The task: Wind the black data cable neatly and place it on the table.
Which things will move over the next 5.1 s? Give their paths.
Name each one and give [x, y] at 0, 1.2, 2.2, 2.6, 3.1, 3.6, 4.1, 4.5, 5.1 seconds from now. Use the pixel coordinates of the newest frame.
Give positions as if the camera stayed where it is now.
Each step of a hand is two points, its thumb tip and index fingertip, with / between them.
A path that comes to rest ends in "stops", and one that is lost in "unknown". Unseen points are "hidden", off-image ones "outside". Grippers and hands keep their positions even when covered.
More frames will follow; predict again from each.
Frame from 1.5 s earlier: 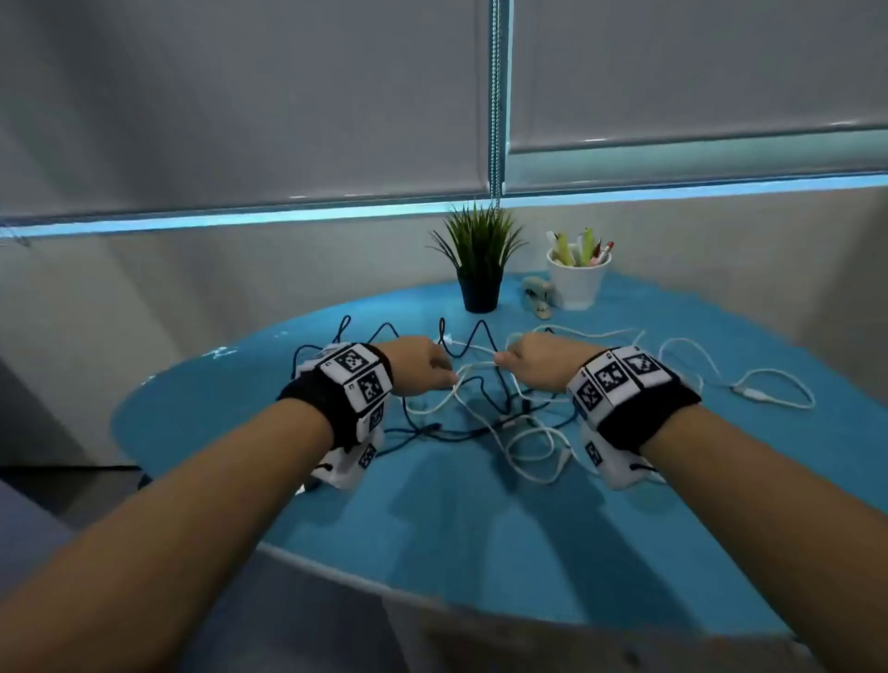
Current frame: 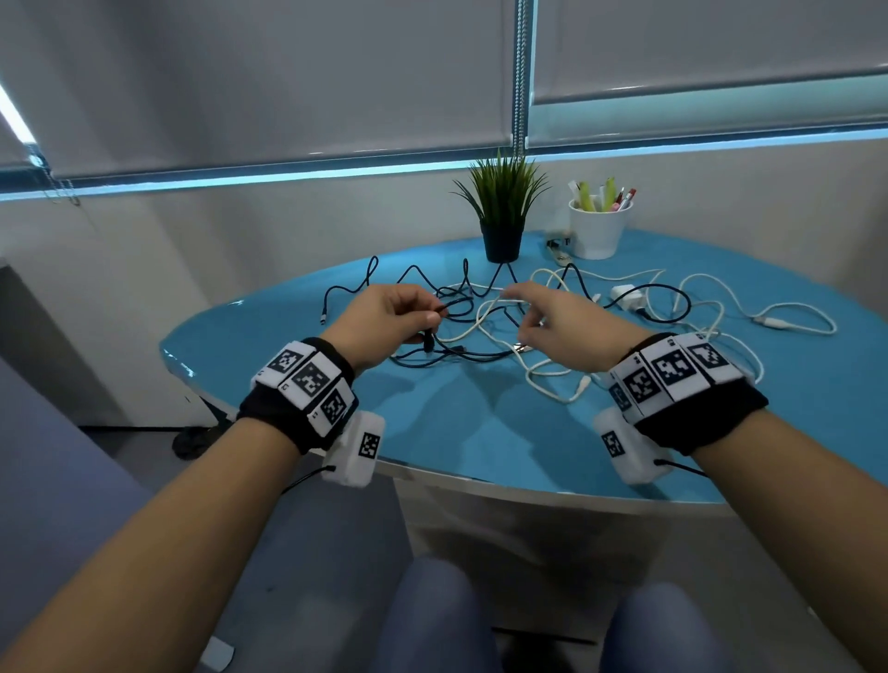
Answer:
black data cable: [438, 347] [522, 254] [547, 252] [580, 287] [543, 256] [602, 235] [552, 260] [570, 245] [567, 264]
left hand: [434, 317]/[444, 314] [478, 305]/[493, 301] [493, 284]/[505, 290] [530, 355]/[534, 366] [519, 218]/[524, 220] [521, 325]/[519, 333] [523, 234]/[525, 237] [522, 236]/[533, 239] [532, 227]/[564, 263]
right hand: [519, 327]/[497, 295] [566, 231]/[546, 243] [599, 232]/[574, 256] [624, 204]/[603, 198] [546, 269]/[543, 306] [652, 172]/[620, 182] [573, 252]/[570, 270] [570, 249]/[561, 257] [588, 223]/[582, 241]

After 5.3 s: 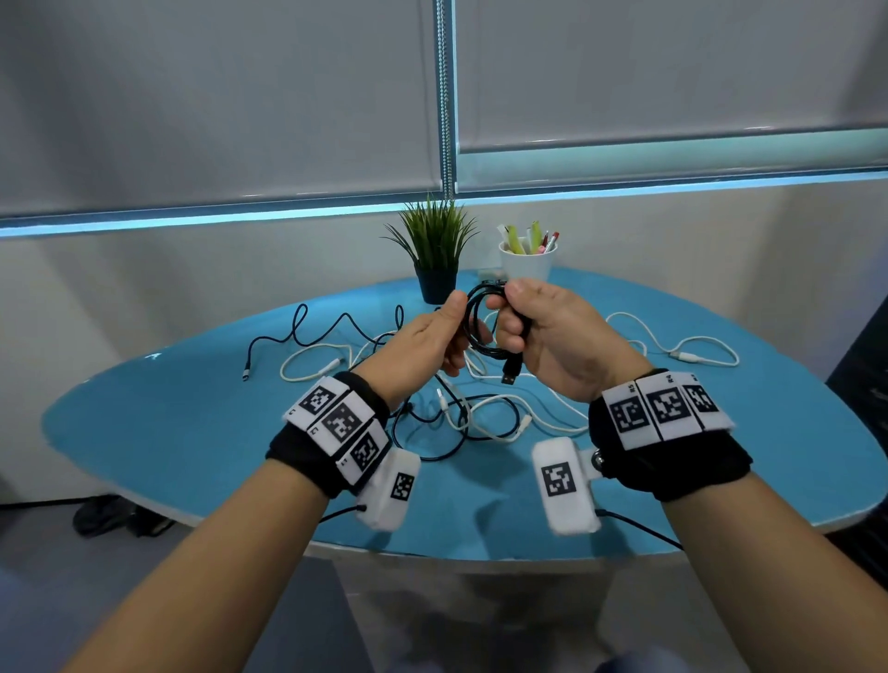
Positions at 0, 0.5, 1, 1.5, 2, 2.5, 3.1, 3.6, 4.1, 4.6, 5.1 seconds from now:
black data cable: [488, 322] [490, 338] [508, 303] [525, 287] [468, 342] [482, 330] [507, 315] [533, 282] [495, 326] [518, 301] [527, 280]
left hand: [460, 287]/[484, 340] [472, 292]/[477, 320] [461, 359]/[465, 380] [451, 403]/[462, 417] [416, 286]/[434, 293] [475, 331]/[490, 327] [474, 346]/[478, 373] [483, 400]/[485, 413] [443, 301]/[448, 307] [459, 382]/[478, 383] [460, 376]/[470, 392]
right hand: [508, 283]/[493, 304] [500, 299]/[477, 320] [531, 259]/[519, 279] [515, 265]/[508, 265] [466, 312]/[474, 345] [492, 299]/[483, 316] [533, 263]/[521, 293] [513, 280]/[504, 272] [467, 315]/[486, 344] [536, 264]/[520, 282] [509, 282]/[512, 284]

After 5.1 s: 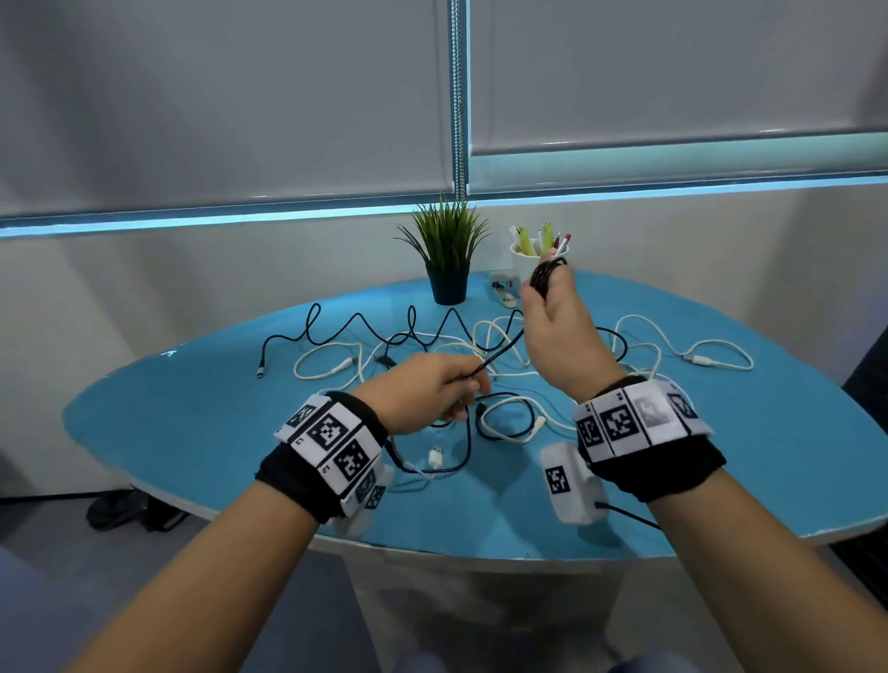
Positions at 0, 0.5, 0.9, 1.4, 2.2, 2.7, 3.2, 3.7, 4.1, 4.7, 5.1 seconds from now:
black data cable: [542, 280] [502, 326] [533, 309] [603, 264] [514, 311] [510, 328] [511, 353] [493, 362] [547, 329] [491, 354] [452, 412]
left hand: [474, 375]/[484, 391] [440, 305]/[448, 319] [420, 337]/[436, 345] [369, 349]/[368, 350] [478, 317]/[487, 303] [499, 339]/[513, 332] [491, 342]/[495, 369] [478, 349]/[482, 377] [496, 432]/[512, 419] [441, 368]/[460, 380] [439, 369]/[462, 373]
right hand: [525, 283]/[527, 285] [478, 323]/[497, 344] [548, 264]/[538, 298] [639, 231]/[618, 254] [533, 276]/[518, 301] [530, 293]/[514, 311] [525, 321]/[516, 339] [508, 316]/[504, 366] [565, 280]/[554, 309] [477, 349]/[481, 376] [453, 359]/[471, 416]

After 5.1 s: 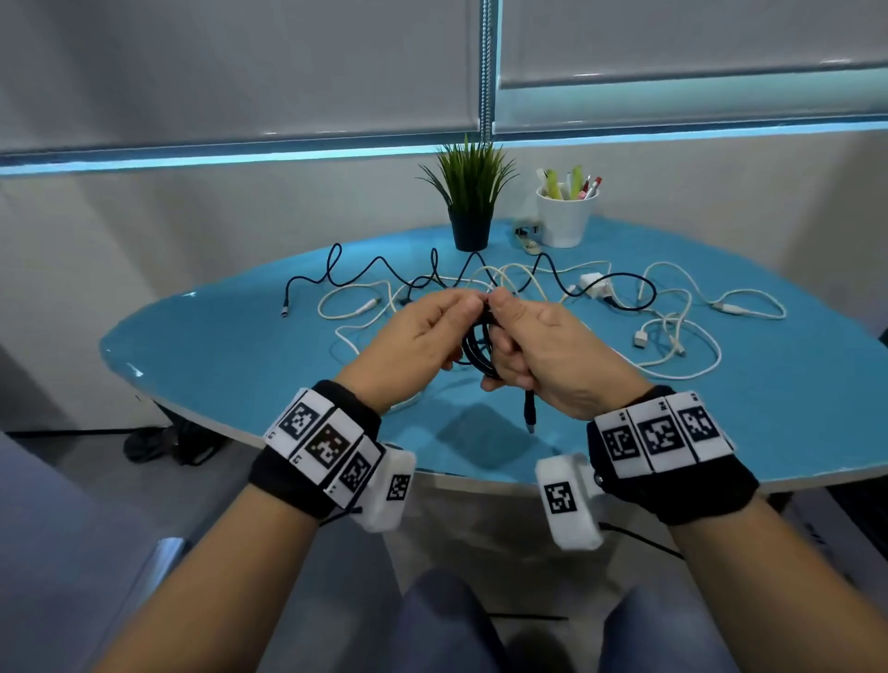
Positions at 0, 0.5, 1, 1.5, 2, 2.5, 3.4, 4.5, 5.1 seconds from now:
black data cable: [484, 340] [498, 336] [486, 310] [489, 298] [480, 306] [477, 304] [490, 294] [473, 297] [480, 291]
left hand: [473, 298]/[495, 304] [487, 311]/[483, 342] [454, 285]/[468, 314] [432, 309]/[443, 315] [441, 269]/[472, 296] [484, 332]/[474, 329] [476, 334]/[472, 352] [425, 278]/[421, 267] [442, 288]/[433, 289]
right hand: [489, 285]/[505, 343] [504, 283]/[490, 316] [499, 300]/[487, 309] [510, 287]/[497, 296] [496, 295]/[482, 296] [490, 297]/[482, 311] [507, 283]/[495, 285] [493, 282]/[478, 280] [499, 277]/[487, 277]

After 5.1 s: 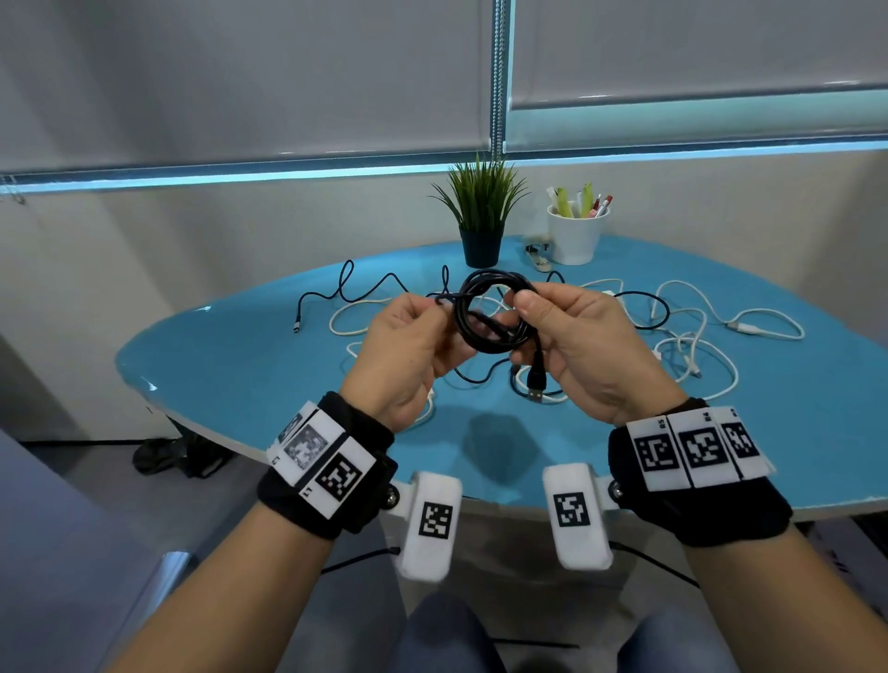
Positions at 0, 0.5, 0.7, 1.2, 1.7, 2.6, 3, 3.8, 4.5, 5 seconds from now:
left hand: [455, 308]/[447, 308] [470, 326]/[494, 323] [469, 297]/[475, 304] [491, 330]/[491, 314] [482, 344]/[473, 333] [489, 336]/[485, 317] [490, 333]/[480, 328] [472, 326]/[467, 325] [479, 338]/[467, 324] [469, 340]/[468, 322]
right hand: [513, 297]/[501, 297] [519, 290]/[506, 292] [516, 295]/[503, 295] [511, 298]/[494, 294] [517, 291]/[502, 289] [517, 298]/[521, 301] [511, 304]/[523, 302] [489, 334]/[484, 321] stops

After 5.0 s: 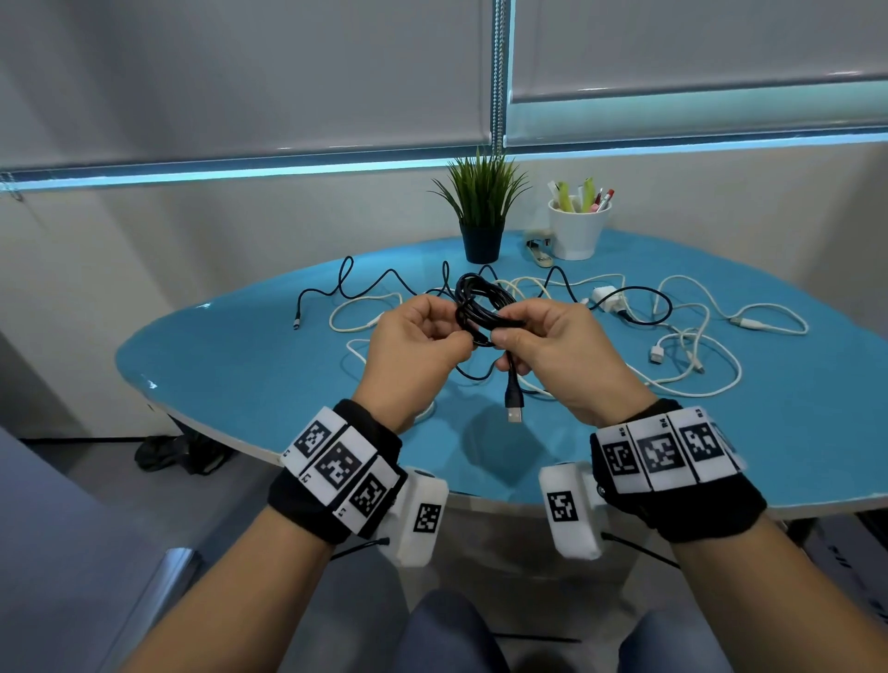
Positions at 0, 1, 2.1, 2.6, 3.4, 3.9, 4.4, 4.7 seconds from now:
black data cable: [486, 308] [490, 302] [483, 314] [452, 304] [486, 308] [492, 306] [485, 296] [491, 301]
left hand: [469, 336]/[468, 319] [471, 324]/[468, 318] [469, 310]/[474, 318] [444, 306]/[445, 311] [476, 323]/[482, 308] [480, 324]/[479, 314] [468, 310]/[471, 301] [471, 313]/[476, 303]
right hand: [493, 334]/[486, 323] [503, 311]/[489, 315] [492, 334]/[482, 331] [512, 360]/[499, 328] [507, 302]/[517, 311] [492, 313]/[511, 322] [502, 312]/[497, 300] [503, 310]/[526, 278]

